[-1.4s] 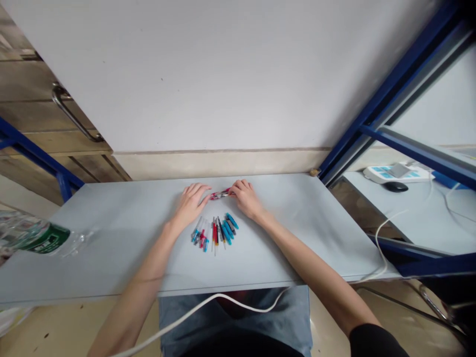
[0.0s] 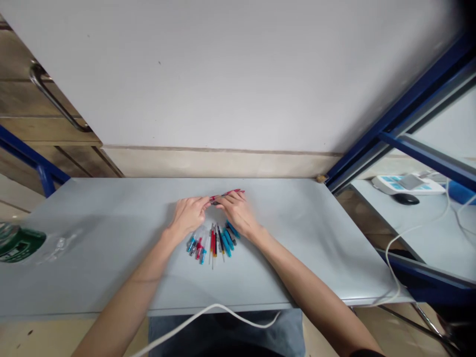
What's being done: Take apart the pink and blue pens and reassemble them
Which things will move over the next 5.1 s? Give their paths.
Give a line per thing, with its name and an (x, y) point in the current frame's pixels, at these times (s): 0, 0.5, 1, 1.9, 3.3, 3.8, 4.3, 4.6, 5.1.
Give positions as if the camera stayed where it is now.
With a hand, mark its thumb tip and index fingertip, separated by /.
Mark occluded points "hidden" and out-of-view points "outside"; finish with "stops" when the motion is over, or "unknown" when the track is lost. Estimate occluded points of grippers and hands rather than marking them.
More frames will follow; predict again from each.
black pen grip section: hidden hidden hidden hidden (226, 232) (233, 219) (242, 206) (239, 209) (233, 216)
left hand: (203, 206)/(208, 209) (205, 206)/(210, 208) (209, 205)/(213, 208) (201, 204)/(210, 206) (190, 206)/(200, 206) (192, 204)/(200, 207) (194, 204)/(200, 209) (192, 205)/(199, 209) (190, 207)/(200, 209)
right hand: (220, 204)/(215, 203) (220, 205)/(214, 199) (223, 203)/(218, 203) (229, 202)/(222, 203) (216, 239)/(216, 245) (219, 226)/(224, 228) (239, 207)/(238, 211) (242, 213)/(237, 210) (234, 215)/(231, 216)

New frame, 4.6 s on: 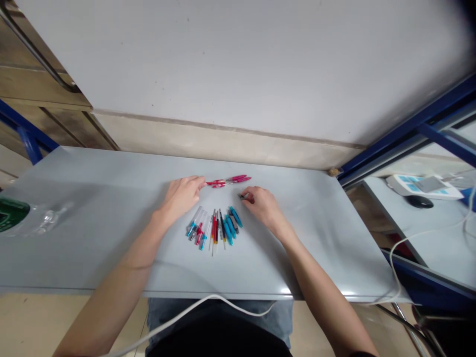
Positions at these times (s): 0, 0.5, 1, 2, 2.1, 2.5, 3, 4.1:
black pen grip section: (244, 196) (238, 204) (239, 210) stops
red ink refill: (215, 182) (215, 183) (215, 183) (229, 184) (231, 183) (226, 207) (221, 214) (211, 229)
left hand: (194, 188)/(201, 193) (192, 190)/(202, 192) (191, 190)/(201, 192) (219, 189)/(220, 197) (220, 190)/(224, 193) (208, 187)/(220, 177) (205, 186)/(216, 175) (204, 184)/(214, 173)
right hand: (247, 201)/(241, 197) (239, 202)/(235, 203) (238, 208)/(238, 210) (240, 182)/(239, 182) (244, 179)/(245, 181) (233, 196)/(233, 200) (228, 204)/(227, 209) (213, 216)/(214, 218)

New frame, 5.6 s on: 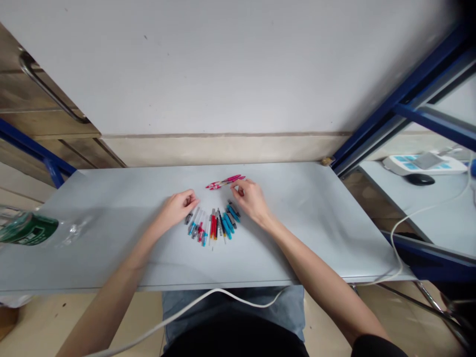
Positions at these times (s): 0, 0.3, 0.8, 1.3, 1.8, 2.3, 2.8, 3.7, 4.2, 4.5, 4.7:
pink pen grip section: (235, 179) (235, 179) (235, 179) (235, 179) hidden hidden hidden (226, 187) stops
left hand: (198, 201)/(193, 205) (195, 203)/(191, 208) (196, 205)/(195, 210) (194, 203)/(191, 213) (201, 179)/(203, 183) (206, 186)/(213, 185) (212, 191)/(217, 185) (200, 191)/(203, 196) (201, 191)/(204, 196) (203, 190)/(207, 195) (205, 189)/(205, 195)
right hand: (236, 190)/(229, 190) (236, 189)/(231, 189) (237, 191)/(232, 191) (240, 186)/(233, 181) (227, 183)/(222, 182) (229, 183)/(223, 185) (220, 186)/(218, 186) (222, 186)/(217, 185) (218, 190)/(216, 183) (221, 189)/(216, 183) (226, 186)/(223, 189)

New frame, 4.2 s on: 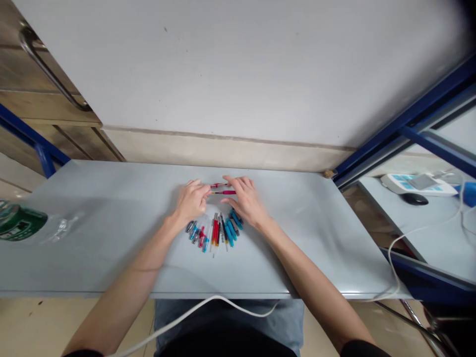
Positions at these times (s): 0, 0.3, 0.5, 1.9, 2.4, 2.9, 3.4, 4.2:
pink pen grip section: (229, 192) (229, 192) (231, 192) (236, 199) (236, 210) (234, 215) (233, 219) (241, 198)
black ink refill: hidden hidden hidden (194, 172) (205, 180) (207, 182) stops
left hand: (204, 194)/(207, 199) (207, 193)/(210, 198) (208, 192)/(208, 198) (179, 178)/(184, 182) (192, 185)/(196, 190) (193, 187)/(197, 191) (194, 186)/(197, 191) (198, 187)/(199, 193)
right hand: (223, 195)/(221, 187) (226, 194)/(221, 187) (231, 191)/(227, 194) (229, 195)/(231, 203) (235, 208)/(227, 210) (222, 224)/(220, 231) (224, 220)/(222, 223) (243, 202)/(240, 203)

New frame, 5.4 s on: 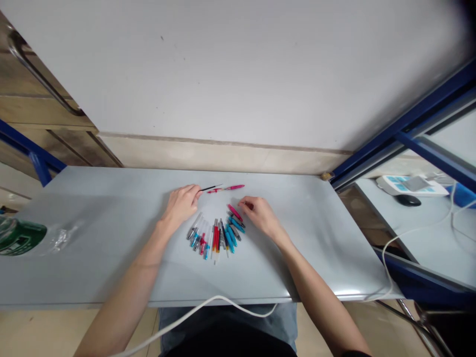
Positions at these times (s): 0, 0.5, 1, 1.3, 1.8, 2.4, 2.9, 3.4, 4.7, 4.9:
black ink refill: (209, 188) (222, 196) (217, 194) (216, 193) (224, 199) (256, 195) (241, 209) (243, 208) (245, 206) (250, 205)
left hand: (199, 193)/(200, 197) (214, 200)/(214, 205) (209, 197)/(208, 203) (208, 198)/(207, 204) (215, 202)/(217, 205) (199, 198)/(199, 196) (207, 205)/(202, 206) (203, 205)/(198, 209) (204, 205)/(204, 208) (203, 203)/(204, 206)
right hand: (242, 204)/(239, 210) (243, 199)/(239, 202) (244, 207)/(242, 214) (241, 206)/(239, 216) (230, 203)/(226, 197) (259, 185)/(256, 187) (241, 195)/(239, 200) (242, 195)/(242, 201) (246, 193)/(244, 200) (248, 192)/(244, 198)

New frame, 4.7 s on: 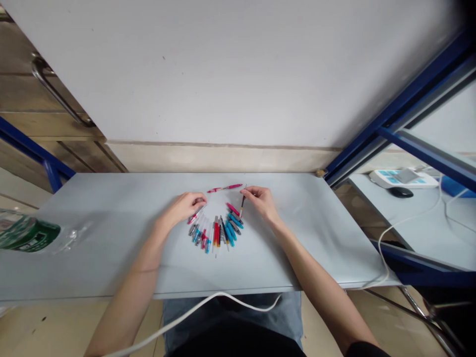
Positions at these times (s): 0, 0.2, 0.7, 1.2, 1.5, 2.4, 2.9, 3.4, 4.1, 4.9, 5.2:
black ink refill: (242, 202) (248, 201) (251, 199) (247, 205) (239, 204) (222, 230) (221, 231) stops
left hand: (204, 203)/(205, 206) (204, 201)/(205, 204) (201, 201)/(194, 211) (202, 202)/(192, 213) (203, 202)/(192, 213) (203, 203)/(191, 213) (203, 204)/(192, 214) (202, 204)/(191, 213) (203, 203)/(192, 214) (202, 204)/(203, 206) (204, 205)/(202, 206)
right hand: (243, 190)/(242, 197) (245, 189)/(242, 195) (239, 194)/(236, 199) (242, 191)/(239, 199) (235, 193)/(233, 201) (220, 220)/(226, 229) (217, 216)/(226, 226) (217, 222)/(223, 230) (215, 222)/(225, 222) (245, 186)/(248, 195) (246, 186)/(249, 194)

